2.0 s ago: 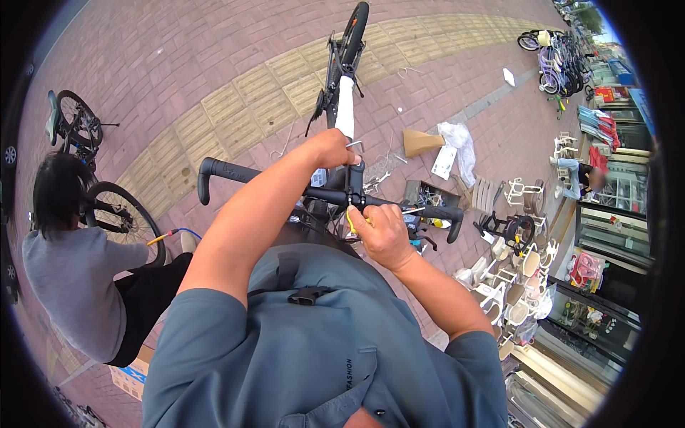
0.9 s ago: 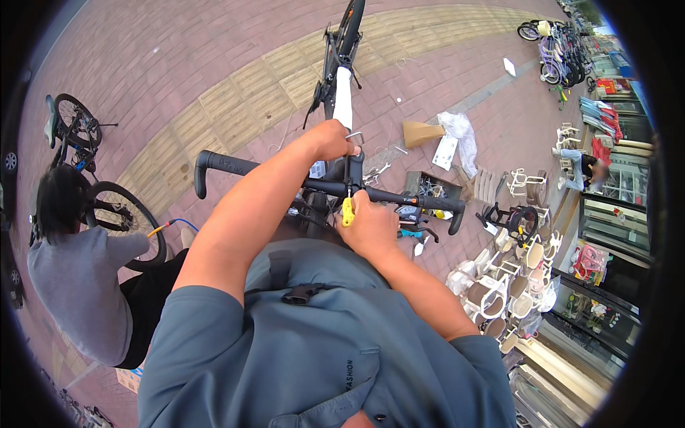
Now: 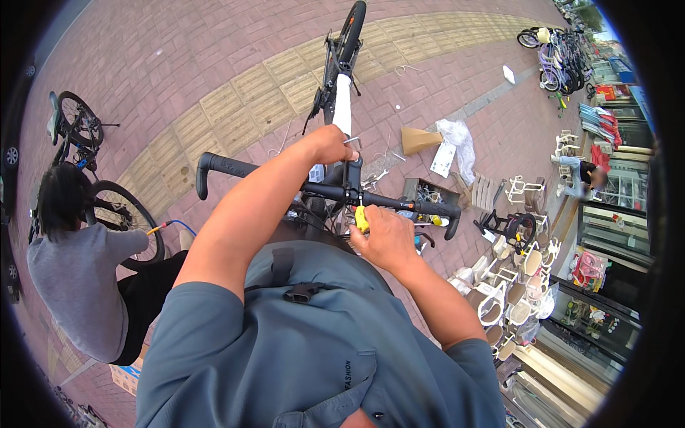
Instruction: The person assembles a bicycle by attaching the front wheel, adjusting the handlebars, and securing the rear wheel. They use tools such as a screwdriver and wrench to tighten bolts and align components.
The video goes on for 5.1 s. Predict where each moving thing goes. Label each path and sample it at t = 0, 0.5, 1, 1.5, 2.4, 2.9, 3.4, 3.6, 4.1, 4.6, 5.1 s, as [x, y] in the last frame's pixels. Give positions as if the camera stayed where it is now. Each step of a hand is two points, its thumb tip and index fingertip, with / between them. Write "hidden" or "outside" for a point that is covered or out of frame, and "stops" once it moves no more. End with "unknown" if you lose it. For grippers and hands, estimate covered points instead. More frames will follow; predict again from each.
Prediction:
right hand: [354, 229]/[369, 219] [349, 229]/[366, 221] [345, 223]/[363, 216] [341, 221]/[356, 217] [349, 224]/[366, 219] [359, 218]/[363, 220] [358, 221]/[370, 218] [356, 221]/[372, 217] [349, 221]/[365, 216] [348, 221]/[364, 215] [353, 213]/[358, 213]

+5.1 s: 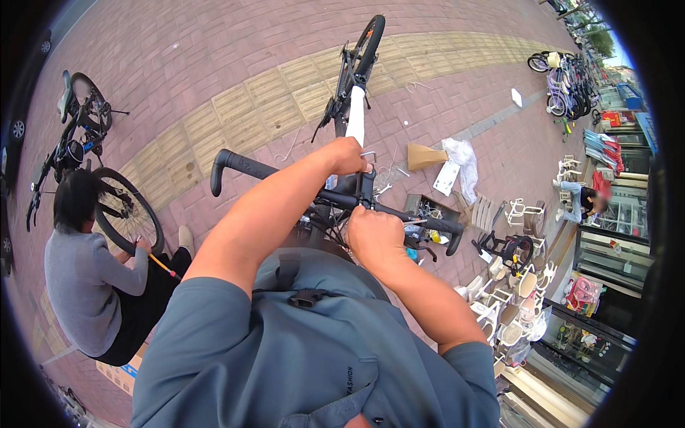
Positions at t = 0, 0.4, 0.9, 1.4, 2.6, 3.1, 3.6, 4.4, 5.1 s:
black bicycle with white-wrapped top tube: [355, 123] [356, 123] [358, 125] [356, 125] [354, 124] [354, 125] [355, 124] [355, 127] [339, 124]
yellow three-way hex wrench: [357, 223] [355, 222] [352, 230] [347, 233] hidden [346, 227] [348, 228] [471, 227] [477, 238]
silver L-shaped hex key: [368, 154] [367, 154] [365, 151] [367, 152] [369, 152] [366, 152] [366, 152] [213, 137] [216, 147]
left hand: [368, 171]/[359, 165] [367, 171]/[358, 166] [367, 169]/[355, 165] [370, 169]/[356, 165] [369, 169]/[359, 164] [365, 168]/[357, 164] [365, 168]/[356, 164] [222, 137]/[212, 156] [222, 152]/[225, 164]
right hand: [359, 221]/[363, 222] [351, 227]/[365, 223] [344, 232]/[362, 229] [332, 247]/[356, 232] [343, 240]/[353, 230] [345, 243]/[355, 230] [340, 244]/[363, 239] [463, 222]/[464, 230] [470, 236]/[471, 237]

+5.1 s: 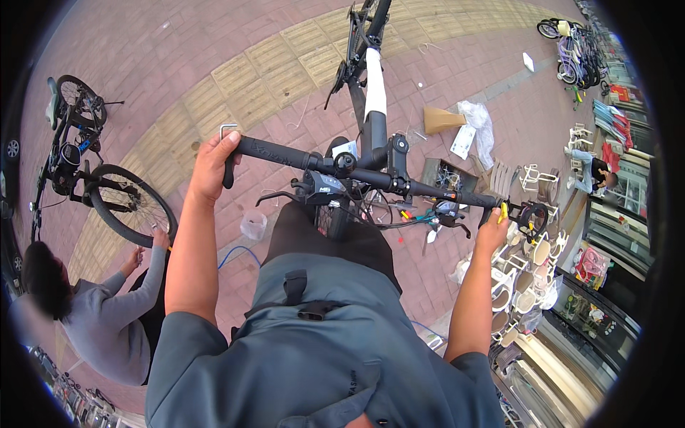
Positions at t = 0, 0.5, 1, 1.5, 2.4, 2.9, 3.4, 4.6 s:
black bicycle with white-wrapped top tube: [376, 94] [395, 121] [399, 124] [392, 134] [362, 208] [360, 181] [366, 157] [389, 162]
yellow three-way hex wrench: [504, 211] [510, 205] [405, 263] [358, 225] [349, 247] [313, 172] [332, 155] [396, 212]
silver L-shaped hex key: [227, 127] [237, 138] [227, 131] [232, 114] [340, 249] [317, 197] [333, 180] hidden
left hand: [235, 133]/[240, 145] [246, 143]/[251, 156] [233, 132]/[238, 146] [222, 124]/[244, 129] [348, 256]/[351, 247] [324, 176]/[319, 173] [336, 158]/[340, 161] [395, 216]/[394, 215]
right hand: [497, 208]/[497, 208] [505, 204]/[496, 203] [401, 262]/[397, 271] [349, 237]/[347, 223] [347, 250]/[351, 244] [352, 228]/[373, 217] [337, 234]/[351, 223] [413, 262]/[419, 249]

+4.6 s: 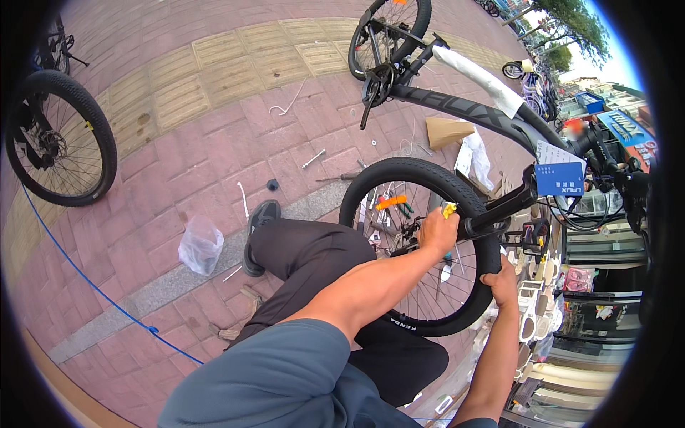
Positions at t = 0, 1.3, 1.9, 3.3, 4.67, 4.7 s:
black bicycle with white-wrapped top tube: [471, 98] [470, 104] [493, 191] [482, 262] [497, 250] [495, 251]
yellow three-way hex wrench: [449, 210] [449, 232] [410, 142] [415, 214] [382, 172] [382, 172]
silver L-shaped hex key: hidden [448, 225] [401, 136] [437, 262] [401, 217] [402, 218]
left hand: [452, 213]/[443, 218] [448, 236]/[443, 233] [418, 142]/[416, 146] [431, 211]/[429, 213] [391, 165]/[393, 169] [392, 165]/[393, 168]
right hand: [484, 278]/[487, 259] [525, 138]/[549, 148] [536, 250]/[558, 254] [538, 325]/[551, 308] [593, 271]/[597, 276] [594, 270]/[598, 279]

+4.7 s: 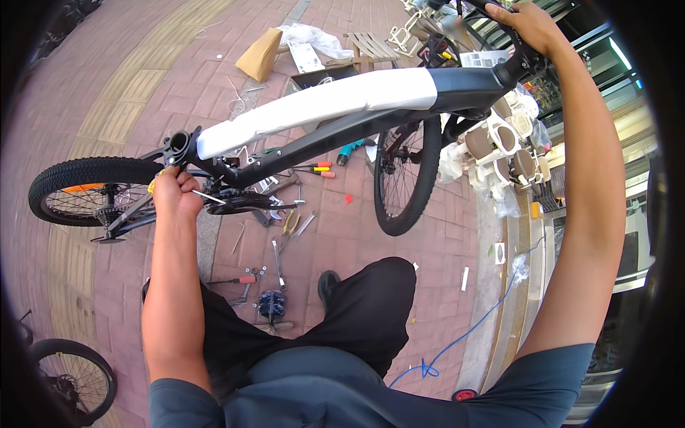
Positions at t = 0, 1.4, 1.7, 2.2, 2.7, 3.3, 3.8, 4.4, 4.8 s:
black bicycle with white-wrapped top tube: [312, 120] [348, 153] [346, 150] [307, 159] [296, 167] [294, 170] stops
yellow three-way hex wrench: [152, 187] [195, 192] [185, 214] [255, 271] [211, 286] stops
silver L-shaped hex key: [205, 196] [236, 232] [167, 197] [202, 254] [226, 286] stops
black plastic axle protector disc: [108, 240] [108, 240] [108, 240] [108, 240] [113, 253] [143, 283] [152, 342] [145, 323] [139, 341]
left hand: [175, 161]/[176, 164] [210, 174]/[220, 183] [200, 199]/[202, 198] [256, 283]/[251, 280] [114, 230]/[110, 242] [139, 284]/[128, 269] [150, 346]/[146, 341] [146, 332]/[141, 332] [177, 347]/[180, 350]
right hand: [491, 15]/[511, 23] [544, 54]/[550, 66] [494, 34]/[504, 25] [230, 126]/[255, 125] [228, 126]/[258, 131] [235, 120]/[263, 129] [244, 115]/[266, 120] stops

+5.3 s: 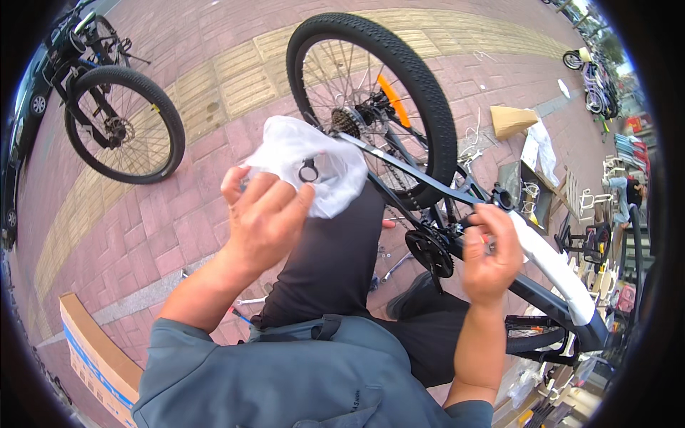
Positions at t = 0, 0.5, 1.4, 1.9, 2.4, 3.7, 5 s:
small translucent plastic bag: [310, 166] [494, 283] [466, 292] [442, 293] [438, 293] [423, 281] [379, 240]
red reflector with black ring clamp: [308, 170] [417, 255] hidden hidden hidden [420, 284] [415, 274]
left hand: [297, 202]/[306, 195] [386, 276]/[411, 246] [426, 244]/[439, 256] [416, 255]/[423, 267] [417, 252]/[426, 269] [402, 233]/[403, 238] [417, 244]/[426, 260]
right hand: [470, 229]/[486, 208] [450, 252]/[449, 248] [440, 311]/[443, 296] [413, 275]/[415, 264] [420, 274]/[418, 265] [415, 271]/[421, 263] [437, 268]/[424, 262]

